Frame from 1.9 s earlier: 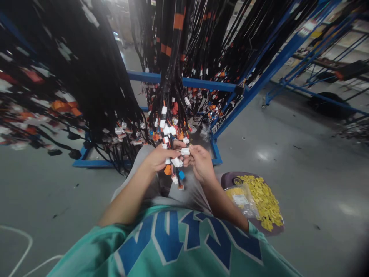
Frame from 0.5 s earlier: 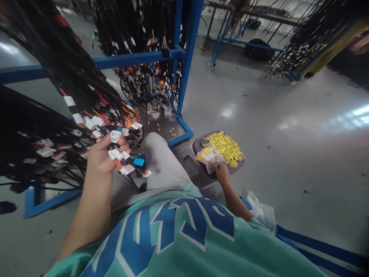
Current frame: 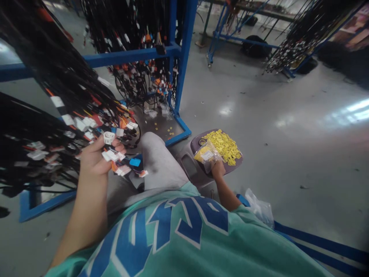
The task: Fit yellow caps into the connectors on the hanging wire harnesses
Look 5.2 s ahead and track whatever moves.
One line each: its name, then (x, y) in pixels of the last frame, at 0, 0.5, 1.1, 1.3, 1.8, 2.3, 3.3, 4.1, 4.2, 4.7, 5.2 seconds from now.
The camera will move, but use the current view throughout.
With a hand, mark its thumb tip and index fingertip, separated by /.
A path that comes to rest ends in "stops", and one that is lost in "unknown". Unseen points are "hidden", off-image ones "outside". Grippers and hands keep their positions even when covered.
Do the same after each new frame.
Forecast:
black wire harness with coloured connectors: (88, 125) (88, 130) (85, 141) (88, 139) (87, 139) (87, 139) (90, 128) (86, 125) (86, 127) (84, 133) (86, 136)
small yellow cap: hidden hidden hidden (133, 149) (117, 155) (124, 154) hidden hidden hidden (115, 145) (104, 159)
left hand: (103, 140)/(110, 136) (111, 137)/(112, 144) (104, 160)/(120, 155) (110, 161)/(122, 152) (112, 159)/(121, 151) (114, 160)/(123, 153) (109, 138)/(116, 130) (109, 130)/(113, 125) (112, 134)/(119, 130) (115, 145)/(114, 143) (104, 150)/(108, 157)

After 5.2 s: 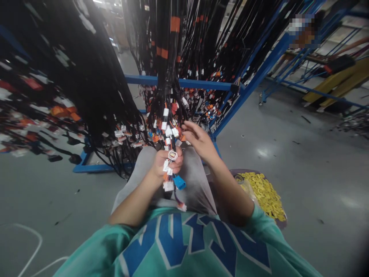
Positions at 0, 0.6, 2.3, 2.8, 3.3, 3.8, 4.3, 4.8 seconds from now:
black wire harness with coloured connectors: (170, 134) (167, 135) (168, 131) (174, 127) (175, 128) (173, 129) (174, 133) (172, 136)
left hand: (176, 149)/(175, 155) (173, 154)/(176, 155) (181, 153)/(181, 146) (183, 149)/(184, 144) (185, 149)/(185, 140) (184, 152)/(184, 144) (187, 157)/(186, 152) (182, 160)/(185, 155)
right hand: (184, 135)/(182, 127) (178, 125)/(176, 129) (237, 188)/(234, 185) (247, 207)/(246, 204) (245, 200)/(246, 202) (256, 210)/(257, 214) unknown

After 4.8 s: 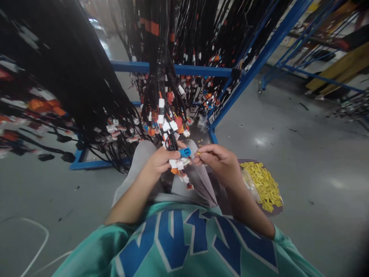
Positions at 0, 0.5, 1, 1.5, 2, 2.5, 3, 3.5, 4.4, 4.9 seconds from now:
black wire harness with coloured connectors: (168, 129) (167, 128) (167, 129) (167, 129) (168, 128) (166, 123) (166, 120) (167, 122) (169, 124) (163, 120)
small yellow cap: (198, 154) (186, 151) (186, 153) hidden hidden hidden hidden hidden hidden hidden
left hand: (180, 155)/(184, 149) (180, 154)/(183, 150) (180, 155)/(184, 151) (182, 156)/(183, 151) (186, 151)/(186, 147) (177, 137)/(186, 135) (179, 131)/(192, 130) (186, 133)/(194, 132) (189, 153)/(188, 143) (174, 149)/(178, 140)
right hand: (200, 155)/(198, 153) (189, 150)/(186, 153) (188, 153)/(187, 154) (187, 153)/(188, 150) (187, 148)/(188, 146) (202, 143)/(200, 138) (198, 160)/(193, 150) (189, 154)/(186, 147) (206, 152)/(206, 140) (251, 202)/(247, 202)

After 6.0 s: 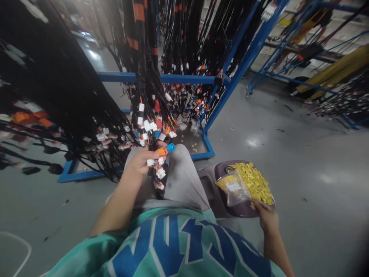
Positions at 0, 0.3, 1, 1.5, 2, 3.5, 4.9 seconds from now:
black wire harness with coloured connectors: (149, 129) (149, 129) (150, 131) (150, 131) (152, 133) stops
small yellow cap: hidden hidden (184, 157) (174, 158) (175, 157) (173, 163) (172, 166)
left hand: (159, 157)/(165, 147) (160, 157)/(165, 148) (162, 159)/(167, 149) (163, 160)/(167, 151) (165, 164)/(170, 153) (166, 171)/(171, 157) (165, 170)/(168, 162)
right hand: (254, 199)/(254, 202) (249, 178)/(250, 177) (183, 157)/(183, 156) (174, 159)/(174, 156) (176, 157)/(174, 157) (174, 164)/(171, 165) (172, 167)/(167, 164)

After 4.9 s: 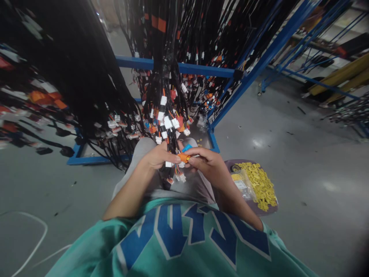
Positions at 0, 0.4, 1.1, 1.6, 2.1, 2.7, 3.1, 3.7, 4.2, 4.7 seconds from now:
black wire harness with coloured connectors: (170, 125) (170, 126) (171, 126) (167, 118) (166, 118) (160, 122) (165, 126) (164, 124) (164, 125) (176, 128)
small yellow cap: hidden hidden hidden hidden hidden (164, 154) (167, 161) hidden hidden hidden
small yellow cap: (188, 158) hidden hidden (176, 134) (166, 130) hidden hidden hidden hidden hidden
left hand: (181, 161)/(182, 154) (182, 160)/(181, 153) (187, 158)/(184, 150) (173, 129)/(178, 139) (169, 128)/(175, 135) (164, 138)/(165, 148) (168, 137)/(168, 155) (181, 144)/(181, 151) (182, 143)/(181, 149) (200, 149)/(198, 144)
right hand: (187, 159)/(183, 155) (185, 160)/(186, 158) (187, 155)/(189, 155) (197, 153)/(197, 151) (192, 159)/(191, 157) (189, 155)/(188, 155) unknown

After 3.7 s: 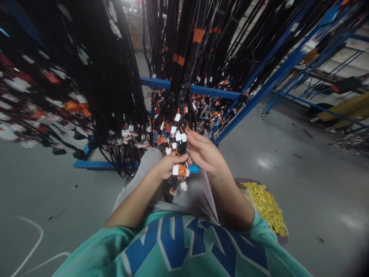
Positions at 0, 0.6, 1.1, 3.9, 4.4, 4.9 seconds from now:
black wire harness with coloured connectors: (179, 138) (178, 139) (188, 143) hidden outside outside
black wire harness with orange tape: hidden hidden hidden (177, 108) (177, 108) (184, 115)
left hand: (189, 157)/(189, 163) (190, 156)/(189, 162) (207, 164)/(205, 158) unknown
right hand: (189, 130)/(180, 138) (201, 124)/(188, 144) (184, 149)/(185, 134) unknown

